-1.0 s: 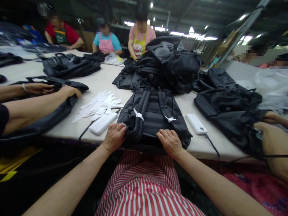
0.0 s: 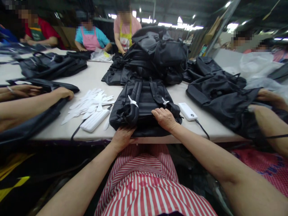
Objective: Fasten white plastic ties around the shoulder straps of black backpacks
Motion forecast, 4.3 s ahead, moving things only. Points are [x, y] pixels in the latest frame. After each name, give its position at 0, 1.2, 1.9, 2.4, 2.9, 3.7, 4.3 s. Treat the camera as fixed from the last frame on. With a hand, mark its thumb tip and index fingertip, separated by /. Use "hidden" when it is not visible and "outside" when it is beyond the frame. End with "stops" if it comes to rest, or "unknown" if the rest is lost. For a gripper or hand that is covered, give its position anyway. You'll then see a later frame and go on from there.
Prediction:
black backpack with drawstring and white strap ties: [144, 107] [145, 100] [146, 100] [146, 104] [148, 103] [149, 106] [148, 108]
left hand: [135, 138]/[138, 127] [152, 124]/[151, 128] [160, 125]/[165, 123] [150, 127]/[151, 127] [146, 137]/[149, 127] [123, 122]/[124, 113] [124, 130]/[123, 120]
right hand: [155, 115]/[153, 112] [156, 112]/[153, 108] [158, 111]/[159, 110] [158, 125]/[155, 120] [152, 124]/[147, 121] [154, 139]/[148, 133] [148, 132]/[147, 122]

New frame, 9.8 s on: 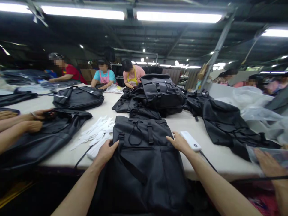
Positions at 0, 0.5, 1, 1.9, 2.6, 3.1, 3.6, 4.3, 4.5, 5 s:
black backpack with drawstring and white strap ties: [142, 165] [147, 158] [148, 153] [151, 146] [152, 144] [154, 145] [152, 145] [152, 144] [153, 146] [151, 147]
left hand: [119, 140]/[118, 141] [126, 138]/[124, 142] [124, 124]/[126, 128] [135, 116]/[136, 118] [135, 122]/[134, 123] [137, 120]/[135, 126] [140, 118]/[139, 118] [135, 121]/[136, 115] [133, 119]/[131, 114] [142, 127]/[143, 122]
right hand: [167, 137]/[172, 133] [180, 141]/[179, 139] [151, 125]/[154, 123] [163, 119]/[169, 118] [165, 115]/[167, 116] [163, 112]/[166, 107] [154, 112]/[154, 110] [154, 126]/[153, 126] [158, 113]/[158, 113] [148, 129]/[153, 127]

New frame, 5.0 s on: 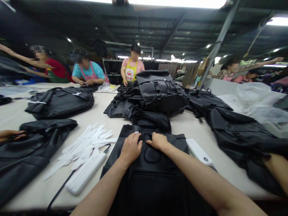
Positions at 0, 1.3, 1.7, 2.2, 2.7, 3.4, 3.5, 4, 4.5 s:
black backpack with drawstring and white strap ties: [152, 168] [152, 171] [153, 172] [154, 170] [153, 169] [147, 172] [149, 171] [151, 171] [158, 175]
left hand: [140, 141]/[141, 134] [149, 150]/[150, 141] [152, 148]/[163, 162] [152, 149]/[161, 160] [155, 145]/[161, 151] [153, 170]/[159, 166] [152, 172]/[159, 169] [150, 178]/[157, 173] [155, 187]/[151, 190]
right hand: [148, 141]/[153, 137] [153, 162]/[152, 161] [153, 170]/[151, 172] [155, 174]/[153, 177] [159, 169]/[154, 172] [155, 160]/[142, 149] [149, 165]/[138, 155] [143, 171]/[143, 164] [143, 167]/[146, 162]

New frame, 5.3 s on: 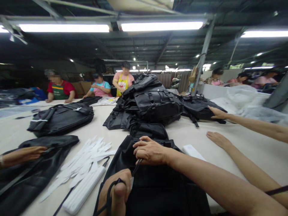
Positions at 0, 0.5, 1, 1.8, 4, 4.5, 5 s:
black backpack with drawstring and white strap ties: [153, 177] [151, 176] [152, 176] [147, 176] [151, 186] [151, 188] [151, 186]
right hand: [136, 165]/[138, 159] [141, 153]/[140, 150] [144, 148]/[139, 134] [139, 147]/[138, 148] [142, 179]/[135, 161] [152, 152]/[151, 140] [146, 150]/[143, 148]

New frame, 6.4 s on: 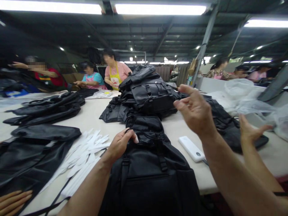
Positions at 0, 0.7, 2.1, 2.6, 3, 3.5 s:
black backpack with drawstring and white strap ties: [146, 174] [147, 170] [144, 158] [143, 158] [142, 158] [143, 163]
left hand: [132, 130]/[136, 139] [140, 130]/[143, 122] [127, 138]/[125, 132] [125, 154]/[125, 151] [126, 157]/[126, 154] [125, 156]/[128, 152]
right hand: [177, 104]/[179, 88] [147, 117]/[148, 117] unknown

